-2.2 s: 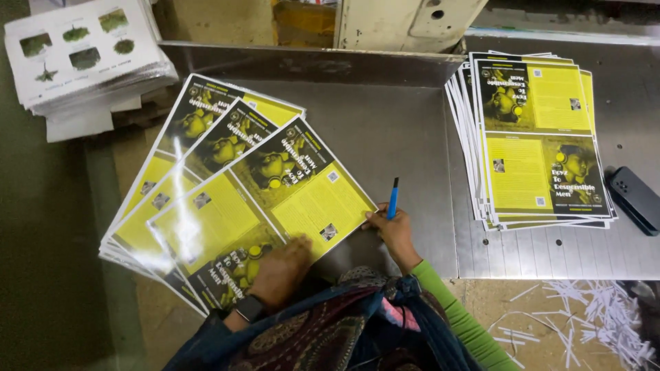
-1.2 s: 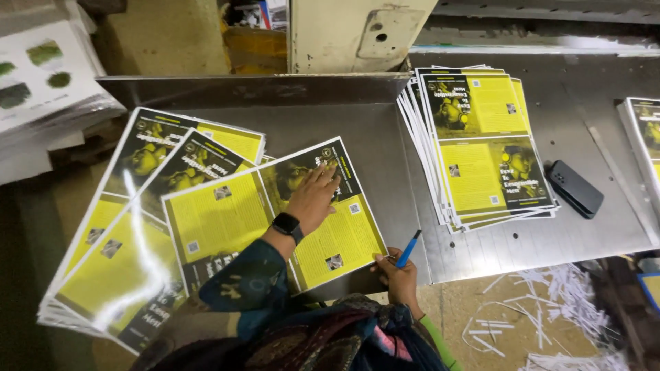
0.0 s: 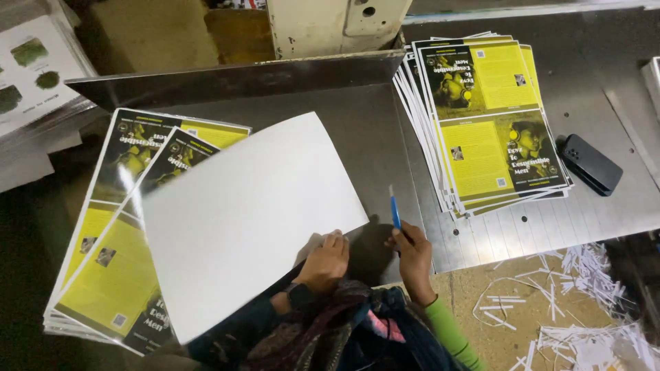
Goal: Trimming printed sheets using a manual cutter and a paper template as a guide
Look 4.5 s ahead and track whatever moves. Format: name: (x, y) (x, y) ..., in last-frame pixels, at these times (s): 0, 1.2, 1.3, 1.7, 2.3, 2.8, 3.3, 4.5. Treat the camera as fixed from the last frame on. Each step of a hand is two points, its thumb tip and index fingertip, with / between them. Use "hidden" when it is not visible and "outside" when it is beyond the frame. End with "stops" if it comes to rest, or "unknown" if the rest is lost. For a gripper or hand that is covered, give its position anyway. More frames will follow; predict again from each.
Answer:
yellow and black printed sheet with white back: (247, 222) (256, 187) (255, 185) (254, 185) (254, 187) (255, 187) stops
blue utility knife: (396, 214) (351, 144) (347, 140) (347, 139) (346, 139) (348, 150) (353, 168) (372, 226)
left hand: (344, 251)/(347, 240) (323, 173)/(333, 126) (322, 170)/(334, 126) (321, 162)/(334, 127) (323, 158)/(334, 127) (321, 158)/(334, 127) (326, 167)/(333, 125) (337, 184)/(333, 126)
right hand: (396, 231)/(397, 221) (350, 150)/(350, 138) (348, 148)/(347, 135) (347, 146)/(345, 134) (345, 145)/(343, 135) (348, 158)/(346, 149) (355, 177)/(352, 170) (371, 236)/(370, 227)

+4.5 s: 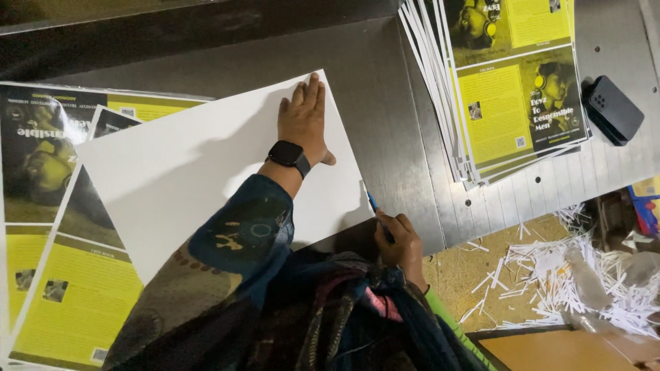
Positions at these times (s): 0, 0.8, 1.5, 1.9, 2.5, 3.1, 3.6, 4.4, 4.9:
yellow and black printed sheet with white back: (229, 173) (224, 171) (230, 193) (246, 234) outside outside outside (457, 292) (422, 352)
blue utility knife: (376, 210) (382, 238) (419, 248) (407, 269) outside (570, 319) (586, 282) (537, 262) (506, 232)
left hand: (332, 164)/(321, 88) (330, 161)/(320, 84) (342, 266)/(338, 200) (331, 276)/(343, 261) outside outside unknown
right hand: (376, 222)/(375, 212) (386, 261)/(386, 247) (417, 262)/(416, 257) (390, 278)/(393, 272) outside (541, 321)/(540, 316) (567, 290)/(577, 279) (502, 274)/(527, 249) (521, 224)/(460, 209)

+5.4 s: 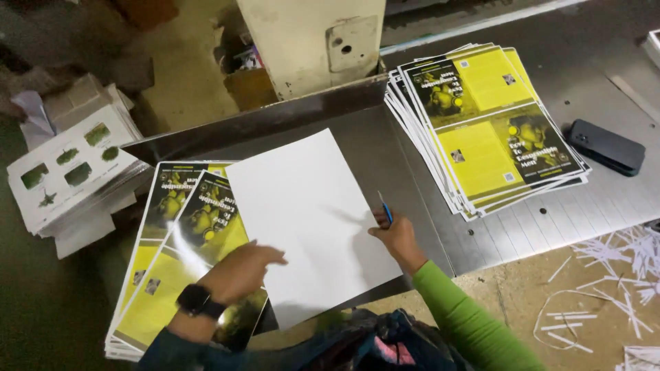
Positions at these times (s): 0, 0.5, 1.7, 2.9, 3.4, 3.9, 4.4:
blue utility knife: (387, 211) (368, 176) (338, 142) (352, 168) (361, 189) (375, 215) (387, 238)
left hand: (264, 267)/(285, 260) (334, 186)/(328, 143) (323, 169)/(328, 140) (325, 173)/(328, 140) (345, 190)/(328, 141) stops
right hand: (367, 231)/(375, 217) (369, 190)/(368, 179) (342, 153)/(339, 141) (357, 179)/(352, 168) (366, 199)/(361, 188) (378, 223)/(373, 211) (390, 248)/(386, 233)

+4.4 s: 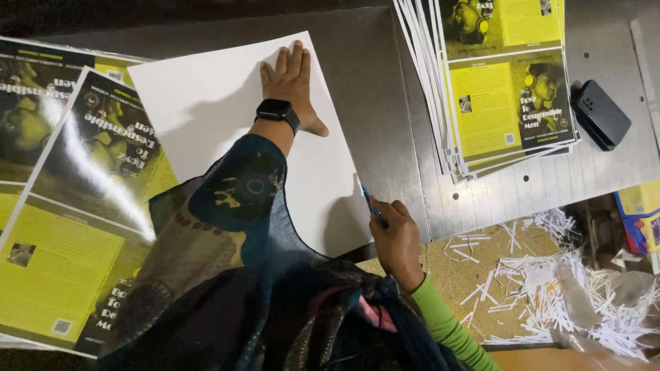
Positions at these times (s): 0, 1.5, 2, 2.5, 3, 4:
yellow and black printed sheet with white back: (256, 165) (244, 157) (266, 173) (342, 286) outside outside
blue utility knife: (372, 205) (388, 268) (428, 266) (513, 319) outside (585, 301)
left hand: (323, 135)/(307, 52) (319, 132)/(305, 51) (338, 258)/(351, 230) (353, 314)/(377, 288) outside unknown
right hand: (375, 218)/(372, 198) (392, 287)/(391, 273) (420, 277)/(421, 271) (468, 331)/(467, 307) outside (535, 304)/(545, 304)

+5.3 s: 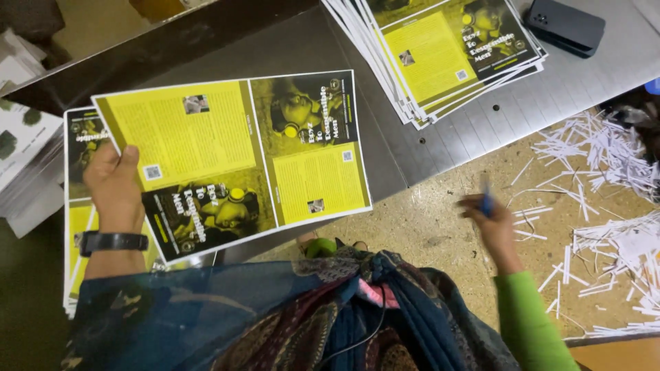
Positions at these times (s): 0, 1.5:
yellow and black printed sheet with white back: (258, 165) (243, 158)
blue utility knife: (486, 201) (334, 98)
left hand: (135, 149)/(137, 138) (305, 127)/(302, 78)
right hand: (469, 209)/(466, 201) (333, 109)/(335, 91)

